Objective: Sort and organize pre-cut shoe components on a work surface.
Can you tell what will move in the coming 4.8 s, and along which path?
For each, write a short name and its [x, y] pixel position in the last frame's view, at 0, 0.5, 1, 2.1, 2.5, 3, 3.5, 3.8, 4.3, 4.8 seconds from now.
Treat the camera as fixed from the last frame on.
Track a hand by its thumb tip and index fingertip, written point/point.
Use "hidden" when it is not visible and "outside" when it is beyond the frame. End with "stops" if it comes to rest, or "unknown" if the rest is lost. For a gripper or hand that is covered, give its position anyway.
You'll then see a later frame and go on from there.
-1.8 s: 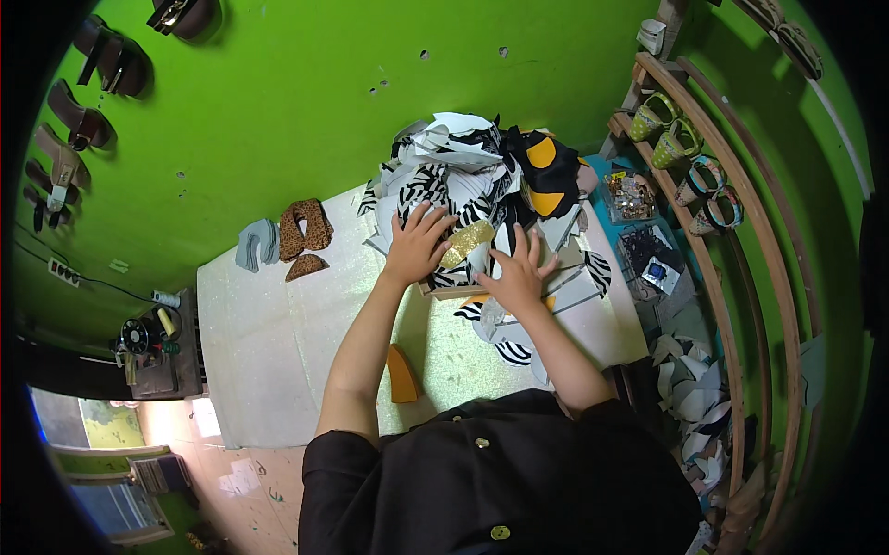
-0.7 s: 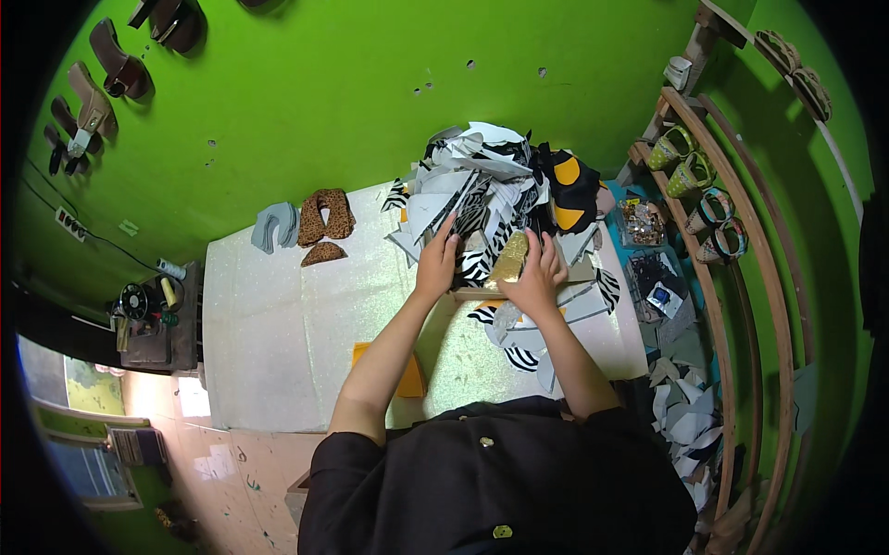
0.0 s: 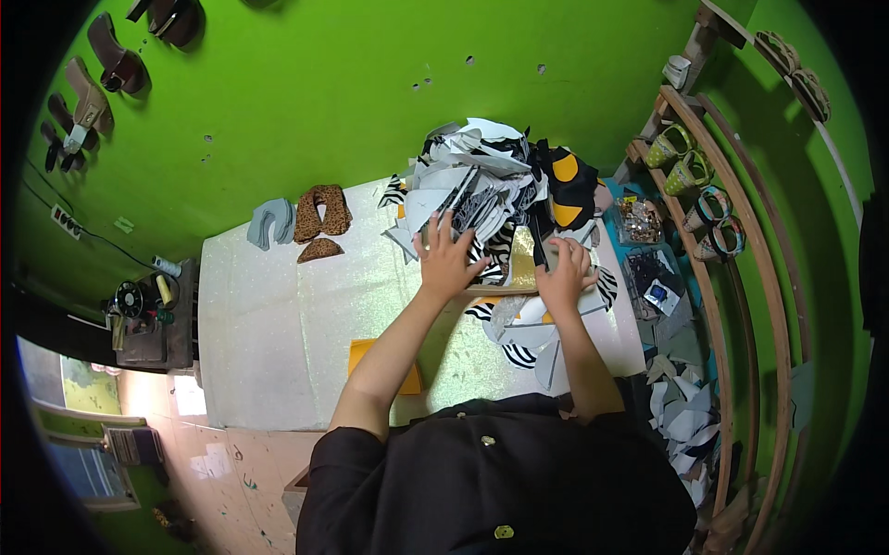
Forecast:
bundle of patterned fabric scraps: [472, 205] [473, 202] [471, 201] [472, 220] [478, 217] [477, 227] [488, 224] [493, 228] [492, 219] [482, 228]
left hand: [487, 261]/[471, 235] [471, 254]/[455, 221] [446, 231]/[446, 226] [410, 251]/[385, 236] [439, 210]/[440, 193] [465, 258]/[475, 234] [478, 187]/[469, 153] [473, 200]/[487, 189] [455, 209]/[467, 199] [386, 291]/[383, 277]
right hand: [541, 272]/[549, 245] [503, 255]/[515, 212] [479, 274]/[471, 252] [517, 245]/[497, 231] [518, 249]/[490, 226] [486, 234]/[486, 209] [485, 268]/[489, 239] [483, 272]/[486, 240] [525, 202]/[525, 182] [539, 280]/[544, 258]

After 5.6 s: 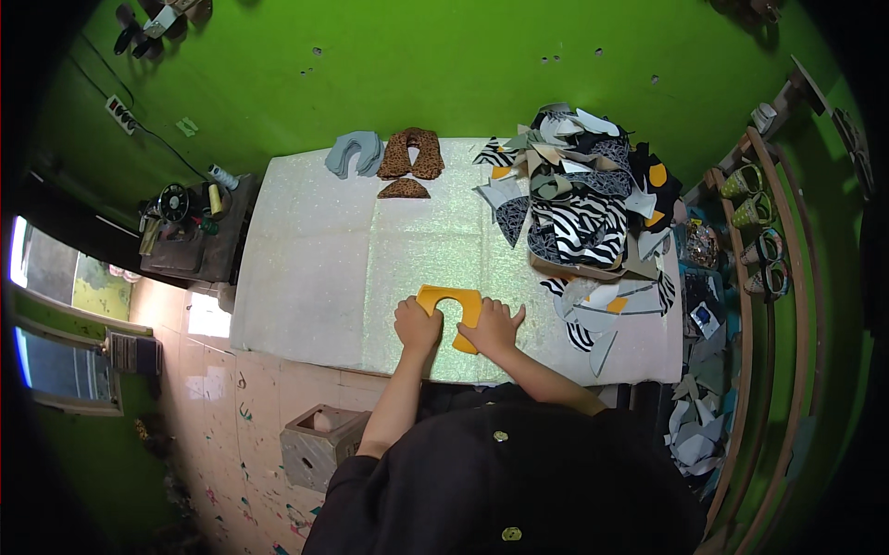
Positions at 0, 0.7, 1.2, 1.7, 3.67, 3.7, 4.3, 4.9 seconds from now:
stack of yellow U-shaped pieces: [450, 308] [438, 298] [339, 237] [303, 168] [310, 157] stops
zebra-print half-moon piece: [579, 336] [579, 336] [579, 336] [579, 336] [579, 336] [579, 336] [579, 336] [518, 325]
left hand: [435, 314]/[416, 302] [439, 307]/[418, 298] [346, 250]/[328, 234] [306, 179]/[296, 169] [347, 256]/[348, 245] [355, 255]/[356, 243] [517, 320]/[523, 303] [499, 314]/[502, 309]
right hand: [462, 328]/[486, 304] [454, 311]/[475, 293] [365, 252]/[383, 234] [323, 181]/[341, 163] [423, 284]/[433, 263] [430, 288]/[441, 266] [576, 327]/[589, 310] [514, 329]/[520, 312]

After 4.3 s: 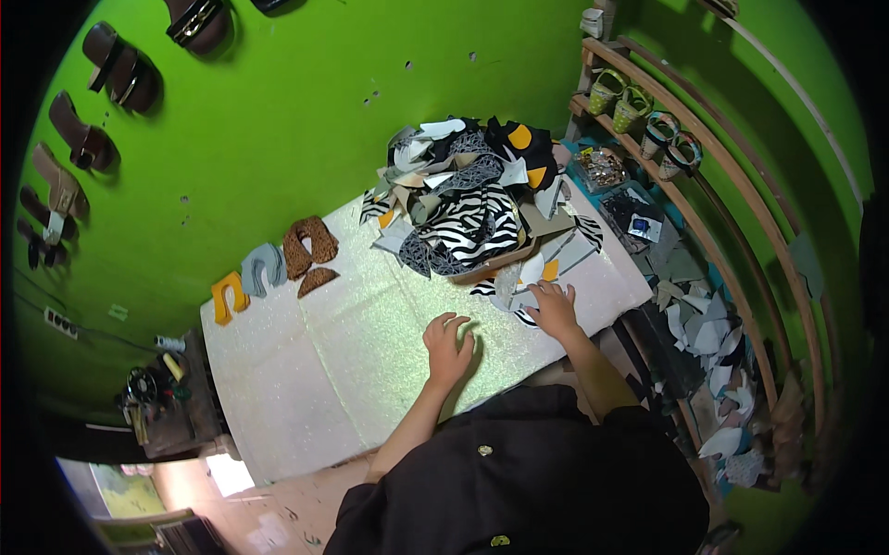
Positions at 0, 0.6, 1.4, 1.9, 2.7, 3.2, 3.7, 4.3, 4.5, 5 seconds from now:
zebra-print half-moon piece: [528, 316] [472, 342] [452, 342] [454, 339] [455, 339] [459, 337] [435, 346] hidden hidden hidden
zebra-print half-moon piece: hidden [533, 318] [527, 317] [528, 315] [529, 318] [532, 309] [472, 318] [451, 340] [448, 341] [459, 340]
zebra-print half-moon piece: [589, 296] [589, 296] [589, 296] [589, 296] [589, 296] [589, 296] [589, 296] [589, 296] [589, 296] [552, 298]
left hand: [469, 337]/[465, 321] [452, 341]/[453, 334] [438, 343]/[424, 334] [455, 336]/[445, 325] [464, 339]/[455, 328] [466, 335]/[457, 323] [477, 332]/[479, 327] [445, 352]/[436, 334] [446, 359]/[434, 336] [457, 358]/[443, 340]
right hand: [529, 310]/[531, 288] [472, 346]/[468, 329] [524, 328]/[535, 307] [533, 326]/[539, 302] [529, 330]/[542, 316] [527, 311]/[536, 304] [482, 311]/[474, 305] [467, 347]/[465, 334] [466, 353]/[463, 333] [553, 321]/[564, 297]

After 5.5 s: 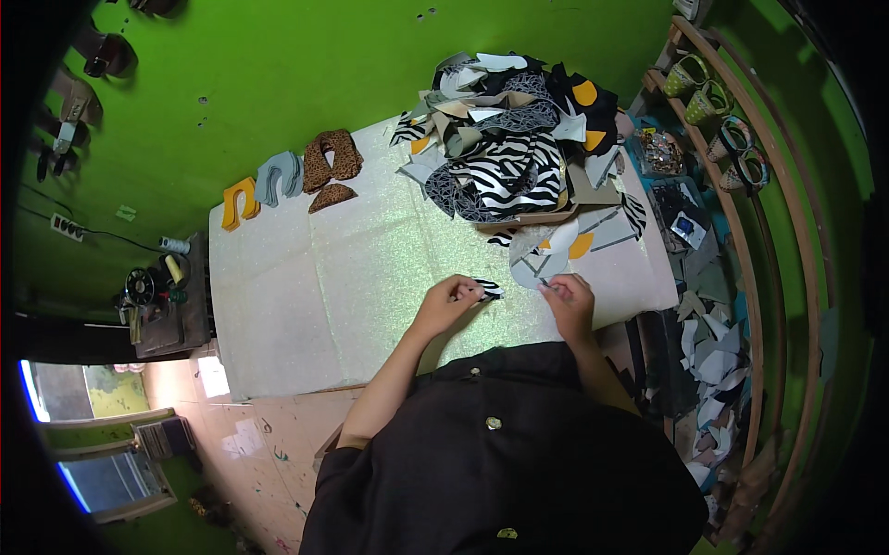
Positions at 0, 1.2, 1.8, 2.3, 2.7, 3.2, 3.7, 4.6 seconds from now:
zebra-print half-moon piece: [547, 287] [472, 288] [467, 293] [467, 290] [468, 290] hidden hidden hidden
zebra-print half-moon piece: [525, 275] [525, 275] [525, 275] [526, 271] [526, 268] [479, 280] [461, 290] [465, 291]
left hand: [481, 293]/[474, 286] [466, 309]/[459, 280] [460, 302]/[455, 293] [453, 299]/[442, 287] [454, 298]/[447, 284] [464, 286]/[460, 286] [449, 304]/[437, 294] [456, 310]/[441, 286]
right hand: [543, 293]/[547, 289] [490, 303]/[489, 279] [490, 299]/[479, 286] [497, 290]/[498, 268] [519, 277]/[525, 268] [487, 272]/[484, 263] [476, 289]/[476, 274] [531, 263]/[512, 246]

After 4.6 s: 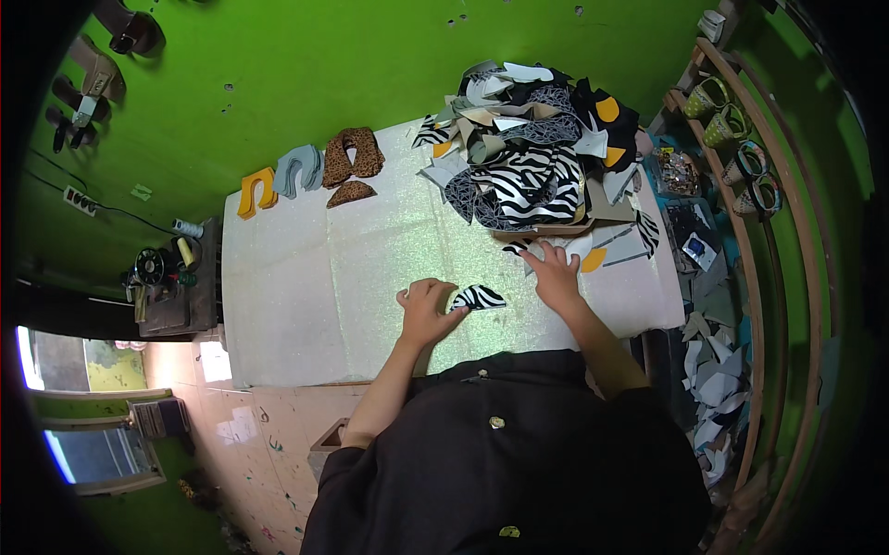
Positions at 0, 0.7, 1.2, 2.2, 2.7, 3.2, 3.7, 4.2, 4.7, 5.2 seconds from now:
zebra-print half-moon piece: [533, 255] [544, 249] [478, 290] [479, 297] [479, 297] hidden hidden hidden hidden hidden
zebra-print half-moon piece: [515, 248] [515, 248] [515, 248] [514, 254] [513, 252] [478, 291] [475, 298] [480, 298] [483, 299] [490, 297]
zebra-print half-moon piece: hidden hidden hidden hidden hidden [565, 277] [565, 277] [557, 274] [548, 271] [519, 265]
white and tan half-moon piece: [579, 248] [579, 248] [579, 248] [579, 248] [579, 248] [579, 248] [579, 248] [576, 250] [541, 252] [570, 260]
left hand: [466, 315]/[454, 290] [468, 299]/[459, 284] [482, 315]/[474, 275] [485, 316]/[461, 268] [445, 290]/[433, 265] [472, 312]/[456, 271] [475, 317]/[468, 290] [477, 313]/[467, 285] [473, 292]/[469, 281] [490, 288]/[483, 271]
right hand: [544, 274]/[526, 256] [541, 272]/[535, 264] [490, 308]/[485, 280] [519, 272]/[533, 248] [524, 267]/[533, 244] [485, 290]/[484, 281] [478, 310]/[477, 286] [554, 275]/[562, 257] [550, 266]/[549, 259] [592, 259]/[607, 248]

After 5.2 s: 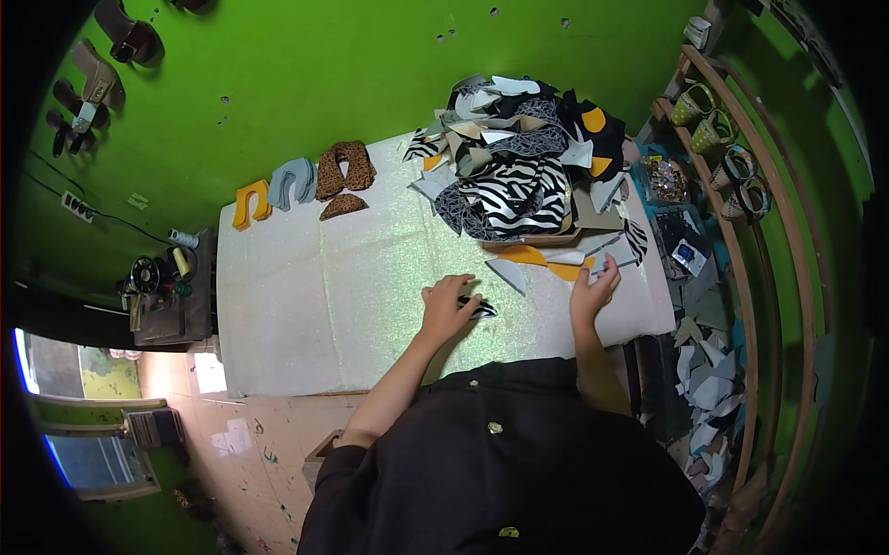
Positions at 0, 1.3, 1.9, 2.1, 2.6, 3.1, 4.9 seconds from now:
zebra-print half-moon piece: [508, 275] [540, 277] [467, 311] [460, 302] [474, 308] [476, 309] hidden
zebra-print half-moon piece: [635, 240] [635, 240] [635, 240] [635, 240] [635, 240] [635, 240] [474, 304]
left hand: [479, 298]/[473, 281] [496, 293]/[496, 286] [463, 312]/[463, 294] [442, 306]/[438, 283] [466, 327]/[463, 296] [467, 326]/[466, 298] [454, 316]/[449, 320]
right hand: [581, 268]/[595, 256] [550, 294]/[545, 267] [479, 314]/[477, 302] [477, 298]/[476, 300] [492, 317]/[502, 293] [488, 321]/[491, 299] [497, 310]/[507, 313]

